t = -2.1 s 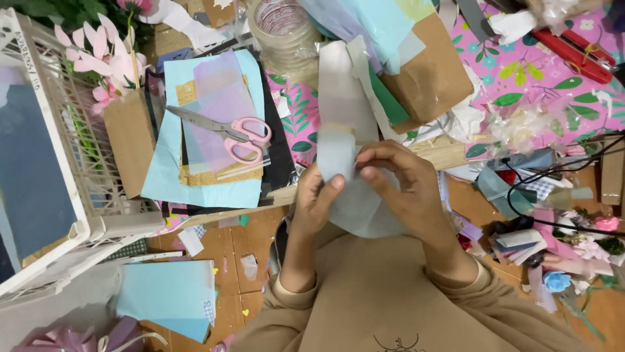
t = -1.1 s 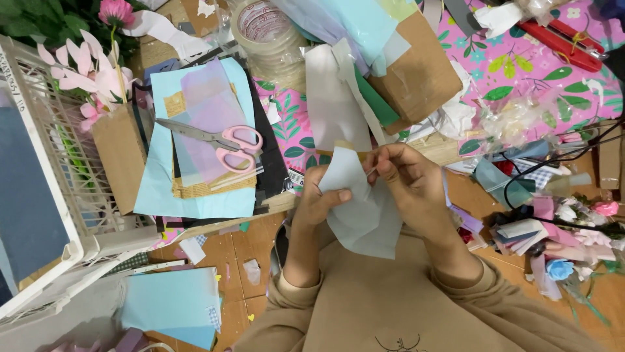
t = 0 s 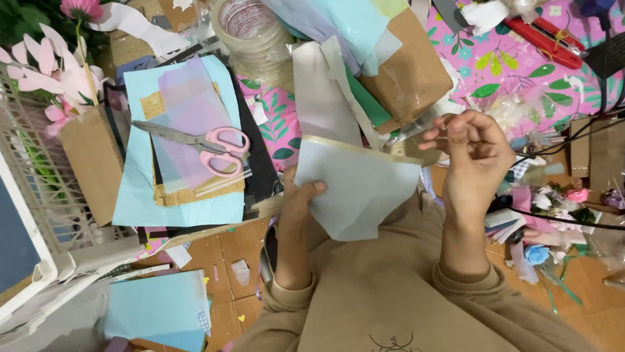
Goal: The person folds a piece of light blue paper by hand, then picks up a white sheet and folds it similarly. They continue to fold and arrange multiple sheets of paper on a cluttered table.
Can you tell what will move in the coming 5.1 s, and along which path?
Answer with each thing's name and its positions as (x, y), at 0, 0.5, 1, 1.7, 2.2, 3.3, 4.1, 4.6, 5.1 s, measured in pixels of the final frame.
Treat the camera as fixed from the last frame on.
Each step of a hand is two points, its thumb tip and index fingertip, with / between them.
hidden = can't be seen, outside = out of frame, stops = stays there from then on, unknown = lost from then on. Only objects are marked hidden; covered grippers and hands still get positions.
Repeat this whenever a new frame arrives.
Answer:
light blue paper sheet with gold edge: (355, 188) (356, 174) (403, 167) (409, 168) (376, 163) (332, 115) (323, 171) (326, 151) (316, 140)
strip of clear tape: (410, 140) (516, 120) (509, 120) hidden hidden hidden hidden hidden hidden
left hand: (320, 185)/(307, 166) (333, 174)/(327, 181) (390, 178)/(391, 173) (394, 171)/(381, 174) (326, 176)/(311, 162) (262, 112)/(281, 120) (284, 182)/(290, 172) (251, 159)/(278, 162) (274, 146)/(256, 178)
right hand: (454, 119)/(449, 125) (544, 110)/(546, 113) (506, 120)/(514, 116) (506, 142)/(563, 114) (430, 148)/(433, 142) (383, 57)/(378, 73) (362, 200)/(349, 146) (354, 118)/(379, 101) (382, 106)/(360, 101)

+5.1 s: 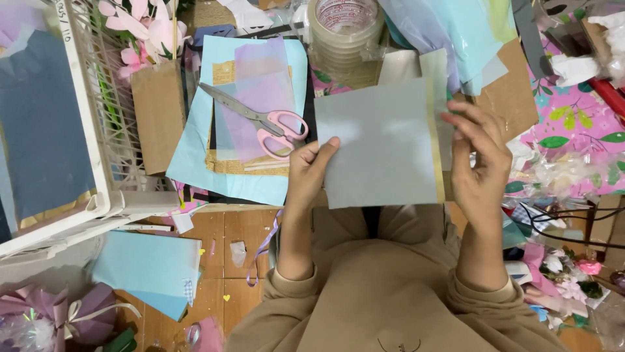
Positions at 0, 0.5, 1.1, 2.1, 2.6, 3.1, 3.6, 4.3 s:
light blue paper sheet with gold edge: (379, 145) (350, 144) (214, 140) (234, 129) (247, 115) (243, 114) (250, 112) (250, 112)
pink-handled scissors: (261, 119) (261, 119) (273, 124) (275, 93) (272, 81) (252, 112) (257, 117) (257, 117)
bouquet wrapped in blue and white paper: (435, 49) (435, 49) (435, 49) (435, 49) (435, 49) (435, 49) (435, 49) (428, 62)
brown cardboard box: (508, 98) (508, 98) (508, 98) (508, 98) (508, 98) (508, 98) (508, 98) (482, 102)
left hand: (335, 140)/(310, 166) (242, 164)/(296, 133) (209, 154)/(170, 133) (247, 147)/(186, 117) (250, 132)/(252, 123) (254, 143)/(237, 127) (256, 144)/(241, 129) (338, 136)/(335, 130)
right hand: (463, 129)/(443, 119) (392, 128)/(414, 147) (280, 146)/(284, 122) (301, 113)/(295, 116) (290, 114)/(291, 104) (275, 139)/(274, 130) (306, 144)/(297, 131) (451, 87)/(507, 44)

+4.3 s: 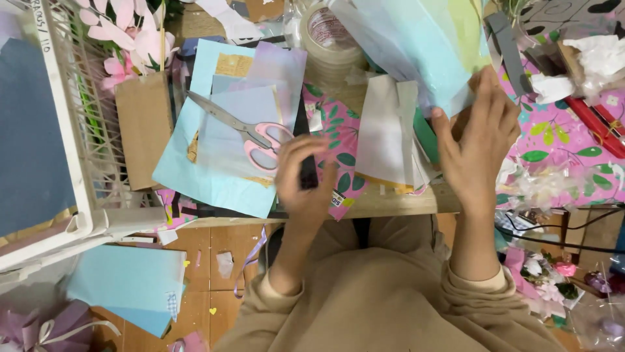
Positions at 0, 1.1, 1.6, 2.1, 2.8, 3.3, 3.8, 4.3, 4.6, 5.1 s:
bouquet wrapped in blue and white paper: (415, 83) (389, 101) (386, 124) (377, 100) (344, 113) (351, 110) (351, 111) (363, 116) (380, 119) (375, 118)
brown cardboard box: (467, 122) (458, 140) (417, 57) stops
left hand: (329, 154)/(327, 150) (343, 149)/(330, 121) (340, 169)/(333, 137) (339, 153)/(339, 150) (355, 159)/(300, 118) (367, 150)/(305, 107) (372, 150)/(304, 104) (378, 154)/(316, 102) (380, 160)/(312, 105) (397, 155)/(378, 121)
right hand: (438, 108)/(489, 69) (421, 143)/(457, 93) (467, 146)/(449, 130) (508, 120)/(466, 89) (391, 151)/(388, 126) (379, 152)/(398, 120) (425, 120)/(424, 122) (462, 107)/(438, 117) (486, 132)/(462, 128) (454, 147)/(430, 149)

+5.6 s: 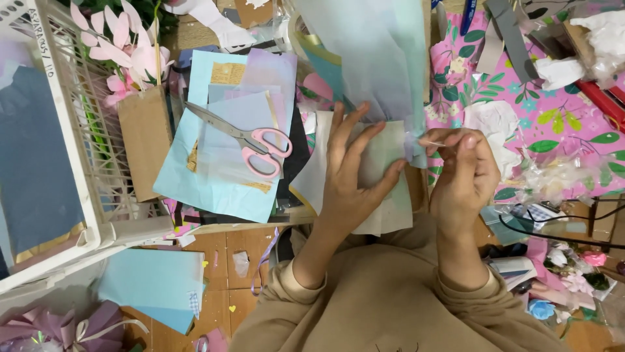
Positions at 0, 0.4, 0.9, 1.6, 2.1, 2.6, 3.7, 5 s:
bouquet wrapped in blue and white paper: (373, 117) (386, 110) (376, 99) (381, 101) (392, 92) (391, 92) (401, 81) (403, 82)
left hand: (400, 160)/(383, 127) (383, 156)/(335, 116) (361, 133)/(344, 114) (367, 144)/(347, 130) (381, 136)/(353, 117) (375, 139)/(352, 121) (378, 127)/(349, 95) (407, 128)/(380, 109)
right hand: (470, 138)/(446, 146) (491, 121)/(465, 134) (394, 145)/(459, 116) (431, 130)/(479, 84) (377, 134)/(389, 100) (396, 113)/(399, 104) (397, 101)/(398, 93) (400, 96)/(398, 95)

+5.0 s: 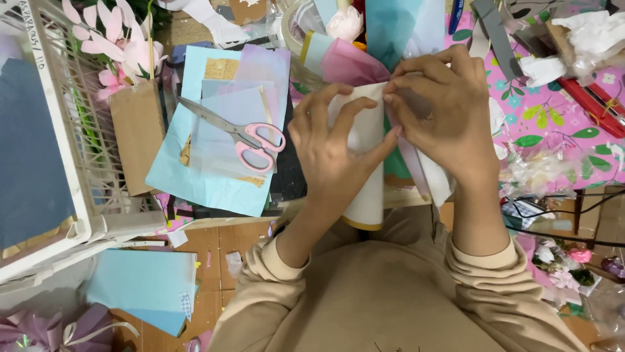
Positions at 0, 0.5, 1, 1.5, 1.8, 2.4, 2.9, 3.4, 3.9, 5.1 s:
bouquet wrapped in blue and white paper: (393, 78) (393, 80) (386, 82) (379, 83) (376, 84) (369, 89) (366, 91) (362, 92) (362, 91) (361, 86)
left hand: (396, 123)/(370, 104) (355, 129)/(369, 98) (373, 94)/(376, 92) (362, 97)/(359, 97) (359, 95)/(356, 100) (353, 99)/(353, 106) (355, 108)/(359, 104) (335, 114)/(349, 111) (333, 112)/(344, 108) (339, 122)/(349, 109)
right hand: (390, 93)/(388, 91) (393, 90)/(390, 90) (391, 115)/(407, 73) (384, 111)/(398, 96) (377, 120)/(421, 65) (375, 122)/(410, 72) (370, 123)/(406, 74) (369, 122)/(399, 77) (370, 123)/(397, 82) (373, 127)/(388, 88)

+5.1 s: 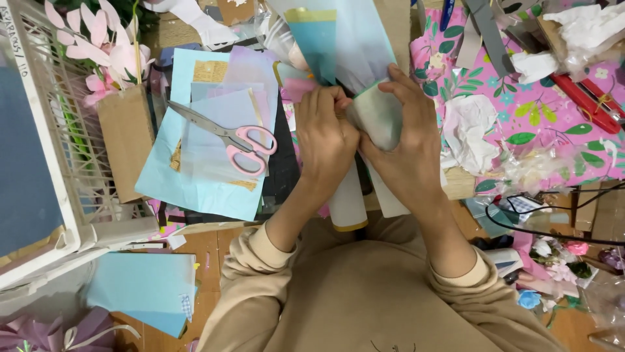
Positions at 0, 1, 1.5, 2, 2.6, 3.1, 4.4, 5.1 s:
bouquet wrapped in blue and white paper: (353, 88) (350, 90) (348, 92) (346, 97) (353, 94) (346, 99) (348, 106) (401, 92)
left hand: (333, 124)/(342, 111) (334, 105)/(341, 110) (329, 96)/(335, 105) (325, 89)/(332, 103) (345, 97)/(345, 110) (351, 106)/(345, 116) (360, 95)/(345, 92) (392, 147)/(347, 103)
right hand: (367, 129)/(381, 89) (354, 133)/(378, 92) (354, 136)/(377, 97) (348, 139)/(375, 95) (396, 102)/(409, 64) (367, 119)/(381, 75) (389, 131)/(404, 101) (466, 116)/(479, 114)

